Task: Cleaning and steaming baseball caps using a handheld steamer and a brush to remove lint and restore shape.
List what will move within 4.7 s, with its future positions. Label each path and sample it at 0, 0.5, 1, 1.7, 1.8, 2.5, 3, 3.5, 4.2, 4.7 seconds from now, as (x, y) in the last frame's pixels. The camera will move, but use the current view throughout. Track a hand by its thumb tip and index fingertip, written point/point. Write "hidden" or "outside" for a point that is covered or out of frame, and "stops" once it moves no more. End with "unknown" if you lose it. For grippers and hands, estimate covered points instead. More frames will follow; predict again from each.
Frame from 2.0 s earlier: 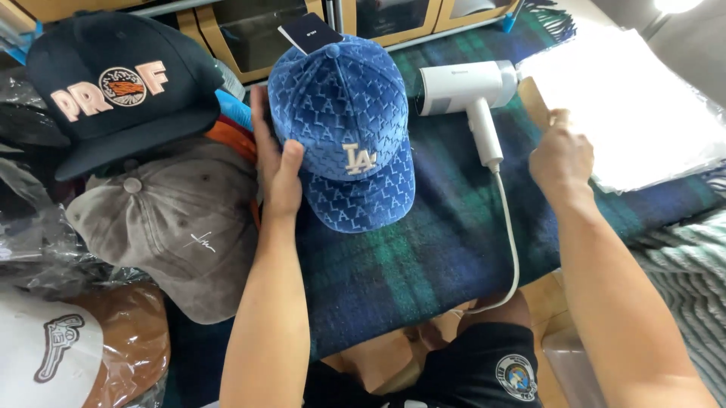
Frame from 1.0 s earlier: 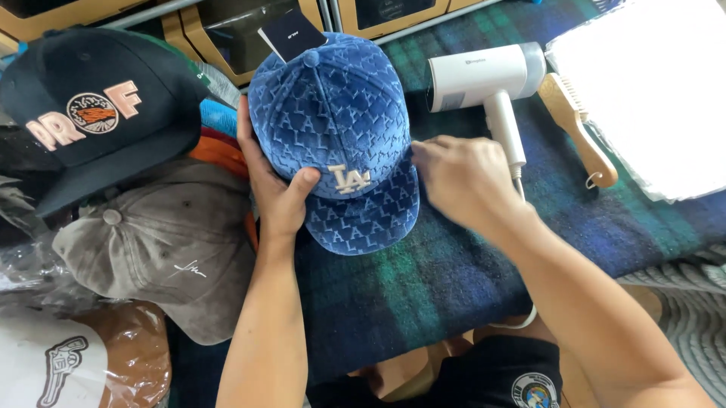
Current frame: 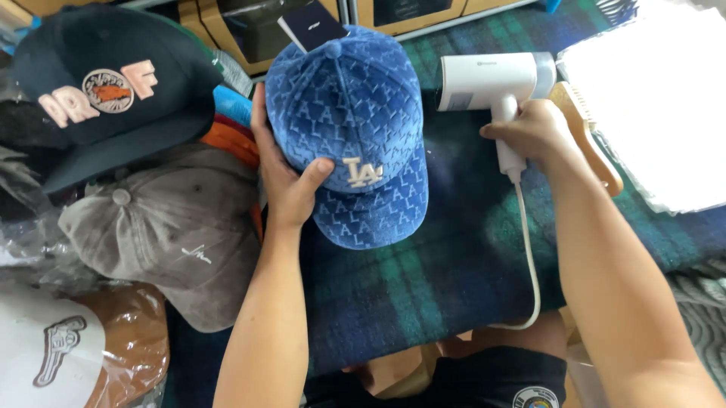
white handheld steamer: (500, 90) (572, 124) (494, 189) (471, 222) (458, 229) (249, 255) (379, 251) (497, 207) (495, 195) (484, 193)
blue LA baseball cap: (349, 134) (342, 141) (331, 149) (329, 143) (333, 142) (346, 133) (343, 132) (346, 137) (349, 144) (344, 144)
left hand: (326, 160)/(259, 88) (320, 161)/(254, 90) (307, 163)/(245, 97) (227, 146)/(248, 88) (212, 143)/(249, 87) (210, 137)/(267, 87) (212, 139)/(264, 88) (217, 140)/(267, 89) (327, 161)/(257, 93) (326, 162)/(256, 93)
right hand: (483, 129)/(510, 123) (555, 184)/(555, 158) (494, 233)/(497, 223) (473, 277)/(480, 256) (466, 288)/(471, 272) (296, 317)/(311, 254) (404, 324)/(408, 285) (514, 265)/(498, 241) (471, 235)/(471, 218) (453, 234)/(460, 211)

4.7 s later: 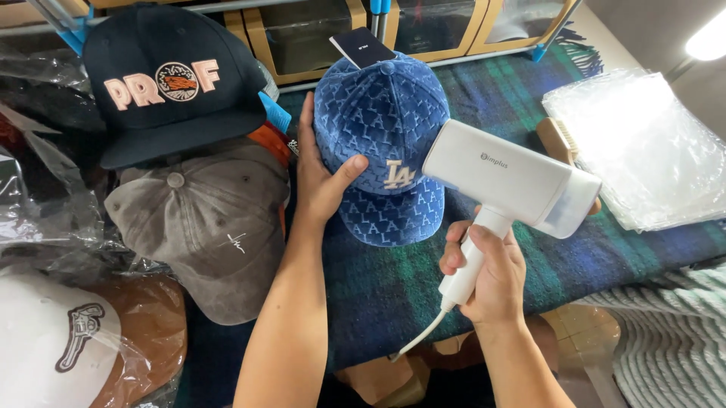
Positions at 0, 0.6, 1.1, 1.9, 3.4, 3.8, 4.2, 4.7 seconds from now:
white handheld steamer: (505, 190) (495, 79) (442, 75) (316, 234) (443, 63) (539, 82) (515, 45) (518, 42)
left hand: (367, 159)/(307, 94) (357, 158)/(304, 96) (349, 155)/(303, 97) (255, 136)/(305, 96) (248, 142)/(309, 99) (337, 156)/(304, 97) (358, 162)/(305, 98) (361, 160)/(310, 96)
right hand: (473, 227)/(476, 210) (497, 145)/(486, 119) (471, 132)/(451, 106) (345, 293)/(351, 237) (458, 128)/(452, 99) (567, 130)/(531, 128) (563, 78)/(516, 79) (563, 73)/(517, 69)

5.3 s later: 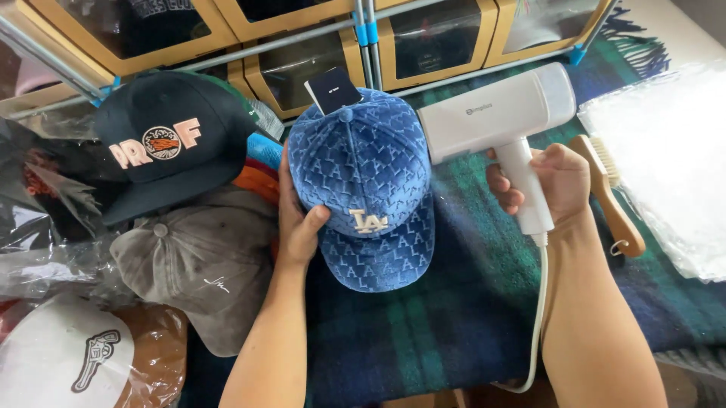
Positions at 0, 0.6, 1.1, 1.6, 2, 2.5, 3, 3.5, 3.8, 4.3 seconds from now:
white handheld steamer: (501, 122) (505, 120) (506, 121) (505, 123) (507, 122) (505, 125) (500, 102) (450, 76) (496, 157) (430, 156)
blue LA baseball cap: (363, 185) (365, 181) (365, 180) (363, 182) (361, 182) (360, 182) (351, 188) (346, 195) (339, 198) (338, 199)
left hand: (324, 209)/(287, 141) (325, 205)/(287, 139) (323, 205)/(294, 141) (322, 205)/(292, 142) (320, 206)/(290, 142) (321, 203)/(287, 141) (317, 205)/(282, 142) (313, 209)/(278, 146) stops
right hand: (542, 159)/(490, 157) (525, 151)/(487, 153) (527, 159)/(496, 161) (528, 157)/(496, 162) (527, 160)/(496, 162) (527, 162)/(496, 164) (545, 130)/(491, 147) (479, 92)/(462, 95) (517, 209)/(489, 194) (432, 221)/(437, 177)

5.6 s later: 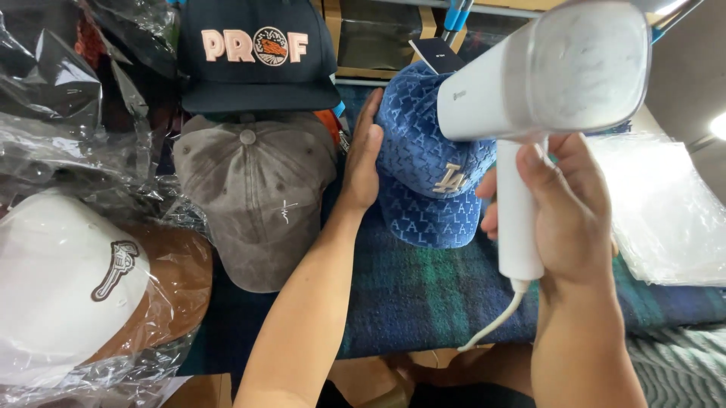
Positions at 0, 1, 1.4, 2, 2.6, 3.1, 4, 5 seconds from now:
white handheld steamer: (531, 102) (371, 196) (396, 181) (394, 214) (547, 212) (549, 203) (552, 200) (548, 205)
left hand: (373, 127)/(377, 92) (334, 114)/(378, 88) (332, 112)/(381, 87) (333, 115)/(380, 91) (349, 119)/(377, 90) (422, 156)/(377, 91) (411, 144)/(376, 90) (411, 143)/(375, 91)
right hand: (525, 155)/(517, 147) (375, 246)/(406, 226) (400, 237)/(431, 222) (412, 264)/(432, 246) (550, 247)/(509, 218) (538, 236)/(517, 221) (539, 230)/(519, 217) (529, 237)/(516, 222)

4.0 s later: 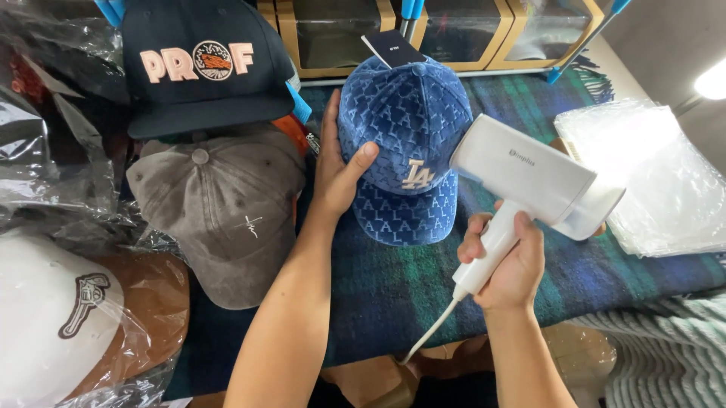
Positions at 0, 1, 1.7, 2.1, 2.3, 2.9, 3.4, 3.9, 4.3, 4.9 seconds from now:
white handheld steamer: (530, 186) (523, 193) (529, 192) (549, 160) (539, 166) (537, 75) (541, 83) (522, 100) (459, 122) (352, 199)
left hand: (376, 144)/(336, 92) (376, 143)/(335, 93) (371, 142)/(336, 92) (371, 144)/(337, 93) (371, 144)/(336, 93) (372, 144)/(337, 94) (373, 145)/(338, 93) (371, 143)/(337, 94) (339, 134)/(337, 95) (296, 125)/(341, 90)
right hand: (519, 218)/(499, 206) (506, 228)/(493, 213) (509, 226)/(502, 201) (528, 200)/(526, 171) (525, 200)/(518, 176) (567, 131)/(537, 122) (567, 145)/(541, 119) (544, 183)/(519, 148) (475, 206)/(462, 165) (378, 268)/(401, 206)

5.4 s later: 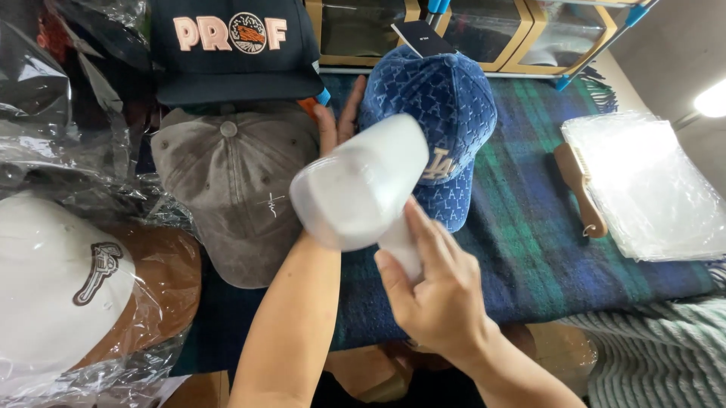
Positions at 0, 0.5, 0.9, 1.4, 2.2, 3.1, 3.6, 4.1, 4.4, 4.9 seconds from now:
white handheld steamer: (365, 187) (376, 228) (367, 212) (390, 238) (527, 220) (538, 207) (536, 218) (571, 124) (511, 122) (513, 133)
wooden lint brush: (581, 189) (581, 189) (581, 189) (581, 189) (581, 189) (581, 189) (581, 189) (581, 189) (581, 189) (585, 169)
left hand: (316, 109)/(361, 79) (314, 108)/(366, 78) (314, 111)/(365, 80) (319, 110)/(368, 79) (320, 111)/(367, 79) (324, 110)/(365, 78) (326, 110)/(366, 79) (332, 111)/(368, 82) (345, 113)/(375, 82) (341, 108)/(370, 73)
right hand: (385, 255)/(413, 200) (402, 286)/(415, 236) (400, 276)/(409, 225) (427, 299)/(435, 245) (558, 267)/(530, 239) (560, 256)/(534, 231) (562, 266)/(536, 240) (588, 154)/(560, 146) (524, 141)/(506, 145) (571, 184)/(588, 162)

